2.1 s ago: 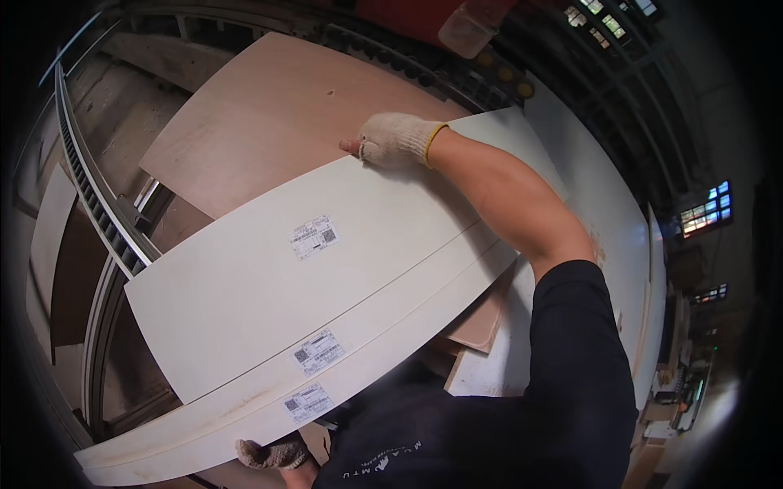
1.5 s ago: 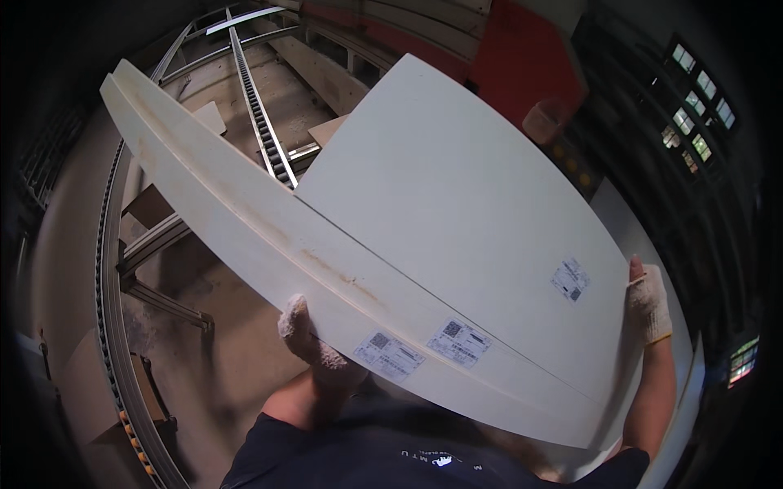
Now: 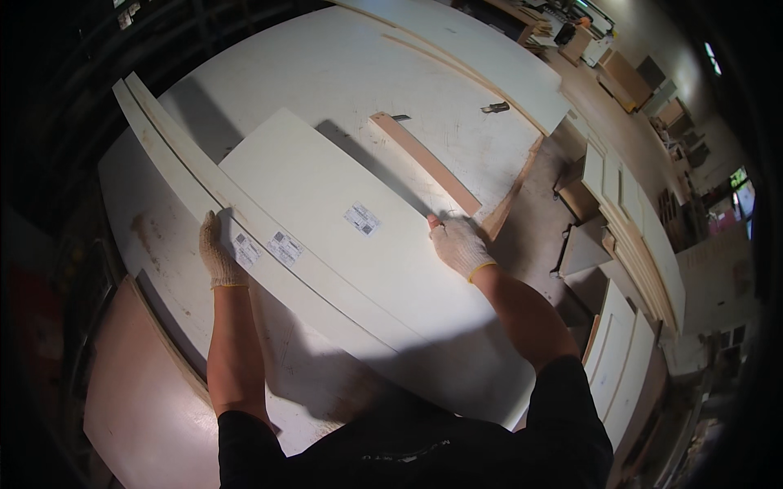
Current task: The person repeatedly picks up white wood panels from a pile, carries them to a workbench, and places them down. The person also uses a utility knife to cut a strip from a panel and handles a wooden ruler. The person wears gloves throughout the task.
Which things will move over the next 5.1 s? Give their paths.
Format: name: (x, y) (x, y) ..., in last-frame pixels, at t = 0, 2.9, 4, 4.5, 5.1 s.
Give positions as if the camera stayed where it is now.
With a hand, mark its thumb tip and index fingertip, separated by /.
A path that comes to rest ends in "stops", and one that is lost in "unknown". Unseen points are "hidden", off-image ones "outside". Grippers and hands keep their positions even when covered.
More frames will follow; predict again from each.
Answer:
medium-width white panel: (367, 238) (294, 235) stops
long narrow white strip: (248, 253) hidden (258, 303) (207, 295) (193, 306)
long narrow white strip: (285, 249) (380, 344) (380, 344) (261, 263) (218, 283)
wooden stick with a blade at its end: (425, 163) (479, 383) (478, 261) (435, 175) (435, 175)
right hand: (435, 219)/(442, 233) (510, 419)/(504, 398) (509, 311)/(514, 287) (328, 289)/(329, 253) (281, 323)/(282, 280)

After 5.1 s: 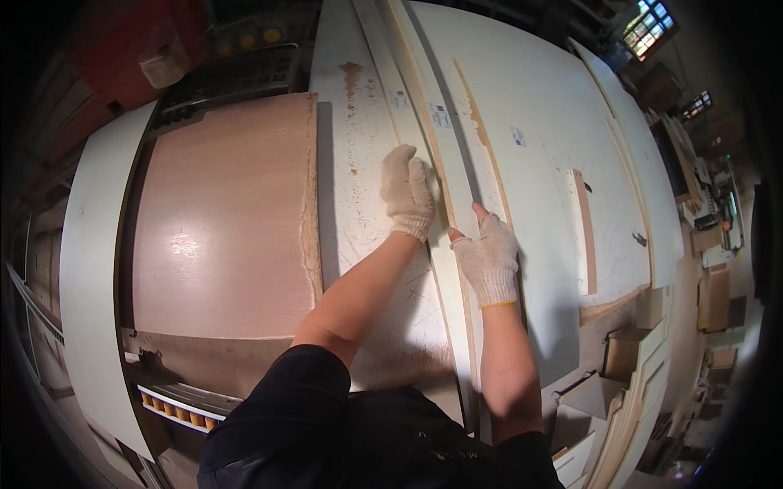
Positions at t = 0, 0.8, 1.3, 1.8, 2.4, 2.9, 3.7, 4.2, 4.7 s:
medium-width white panel: (526, 177) (526, 177) (526, 177) (526, 177) (526, 177) (559, 233) (630, 284) (693, 277) (675, 211)
long narrow white strip: (412, 153) (457, 172) (465, 168) (494, 185) (616, 208) stops
long narrow white strip: (450, 159) (469, 173) (471, 165) (507, 179) (626, 207) stops
left hand: (416, 161)/(409, 148) (423, 277)/(418, 259) (389, 252)/(392, 238) (374, 240)/(379, 227) (484, 274)/(470, 250) (540, 233)/(519, 204) (588, 238)/(585, 233) (666, 260)/(665, 260) (661, 275)/(653, 270)
right hand: (454, 232)/(480, 204) (478, 257)/(502, 213) (490, 275)/(508, 231) (515, 287)/(534, 241) (625, 268)/(637, 245) (622, 252)/(636, 234) (615, 350)/(607, 327) (661, 338)/(664, 321) (665, 291)/(660, 287)

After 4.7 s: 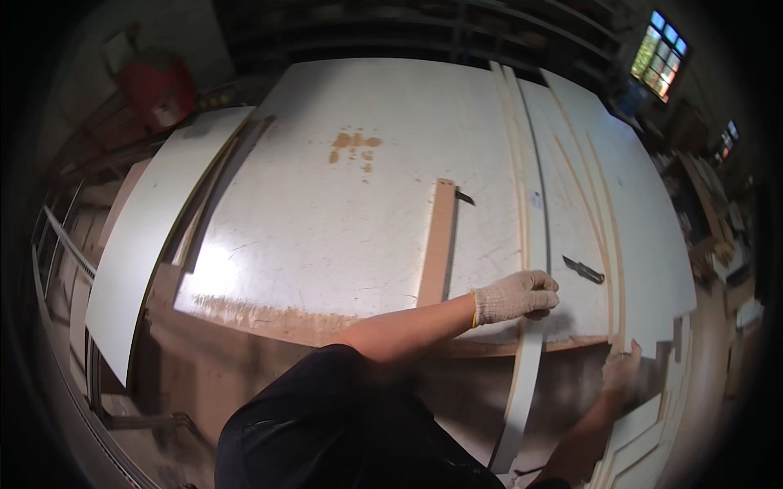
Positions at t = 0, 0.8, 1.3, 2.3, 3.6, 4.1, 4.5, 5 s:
large wide white panel: (147, 226) (110, 280) (122, 262) outside outside outside outside outside
left hand: (549, 299)/(545, 295) (142, 284)/(151, 292) (141, 334)/(144, 329) outside outside outside outside (638, 486)/(628, 487)
right hand: (622, 345)/(616, 340) (327, 229)/(329, 214) (265, 113)/(277, 103) (107, 303)/(103, 280) outside outside outside outside

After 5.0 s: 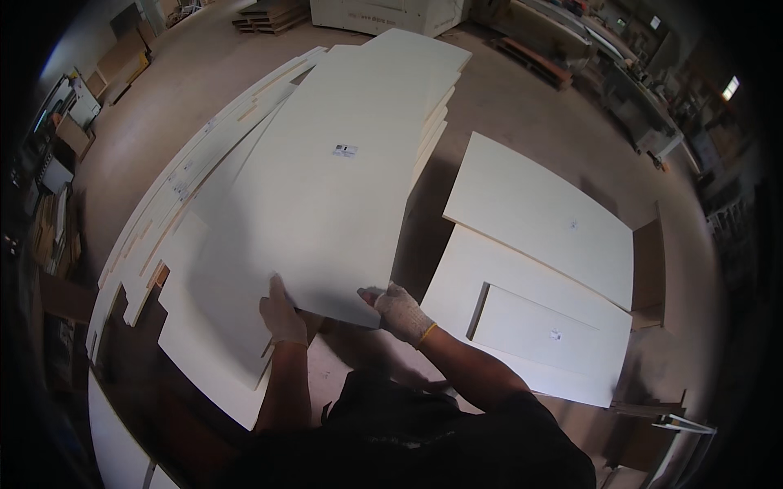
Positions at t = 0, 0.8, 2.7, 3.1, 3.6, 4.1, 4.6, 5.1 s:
large wide white panel: (336, 165) (323, 118) stops
left hand: (268, 274)/(284, 282) (319, 236)/(294, 222) (620, 418)/(622, 417) (629, 452)/(627, 452) outside outside outside unknown
right hand: (361, 299)/(358, 286) (396, 351)/(393, 351) (603, 464)/(598, 464) outside outside outside outside outside

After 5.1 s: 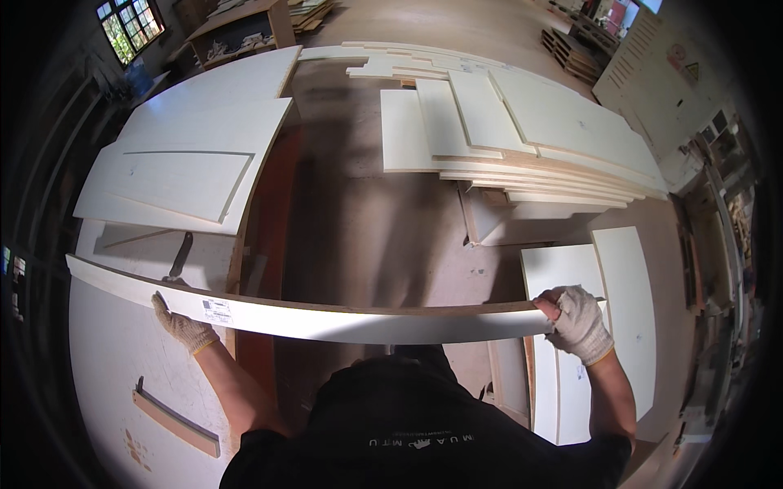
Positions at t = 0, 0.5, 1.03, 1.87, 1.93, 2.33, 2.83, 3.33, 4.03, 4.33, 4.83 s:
long narrow white strip: (263, 303) hidden hidden hidden hidden hidden (449, 32) (452, 37) (452, 38) (453, 39) (438, 25)
long narrow white strip: (263, 318) (377, 53) outside outside outside outside (446, 14) (451, 26) (451, 24) (451, 24) (437, 7)
left hand: (151, 296)/(159, 275) (257, 5)/(276, 3) outside outside outside outside (401, 17)/(403, 16) (407, 32)/(406, 30) (408, 46)/(403, 45) (401, 33)/(401, 34) (396, 12)/(397, 12)
right hand: (547, 320)/(537, 303) (468, 78)/(449, 20) outside (488, 2)/outside (488, 2)/outside (486, 6)/(484, 1) (460, 40)/(465, 28) (428, 79)/(435, 78) (361, 117)/(368, 119) (381, 73)/(388, 78) (440, 41)/(452, 45)

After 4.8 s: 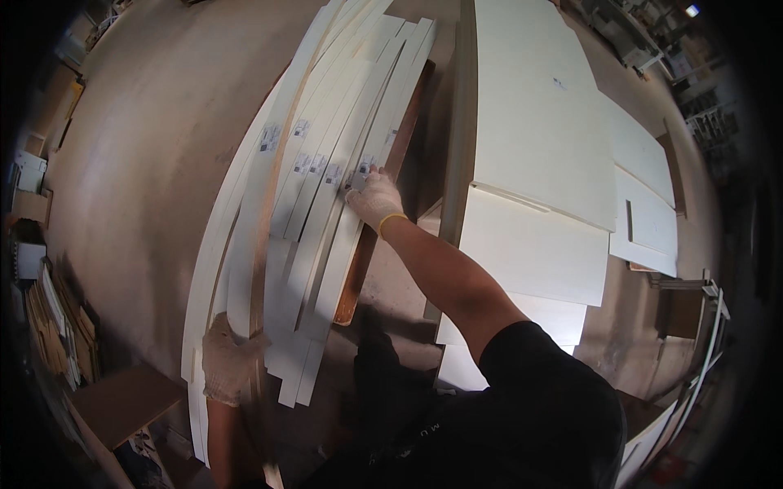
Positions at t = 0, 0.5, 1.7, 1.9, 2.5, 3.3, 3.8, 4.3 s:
long narrow white strip: (276, 171) hidden (377, 149) (372, 177) (378, 161) (378, 161) hidden hidden
long narrow white strip: (261, 165) (292, 151) (370, 140) (352, 135) (271, 100) (308, 74) hidden hidden
left hand: (265, 340)/(249, 328) (272, 296)/(253, 279) (336, 237)/(321, 225) (314, 229)/(299, 214) (246, 169)/(233, 158) (270, 159)/(244, 146) (601, 276)/(609, 260) (617, 327)/(630, 316)
right hand: (355, 196)/(373, 168) (329, 173)/(331, 166) (373, 150)/(378, 151) (373, 152)/(379, 153) (352, 274)/(352, 245) (479, 330)/(479, 314) (615, 390)/(617, 383) (615, 444)/(620, 451)

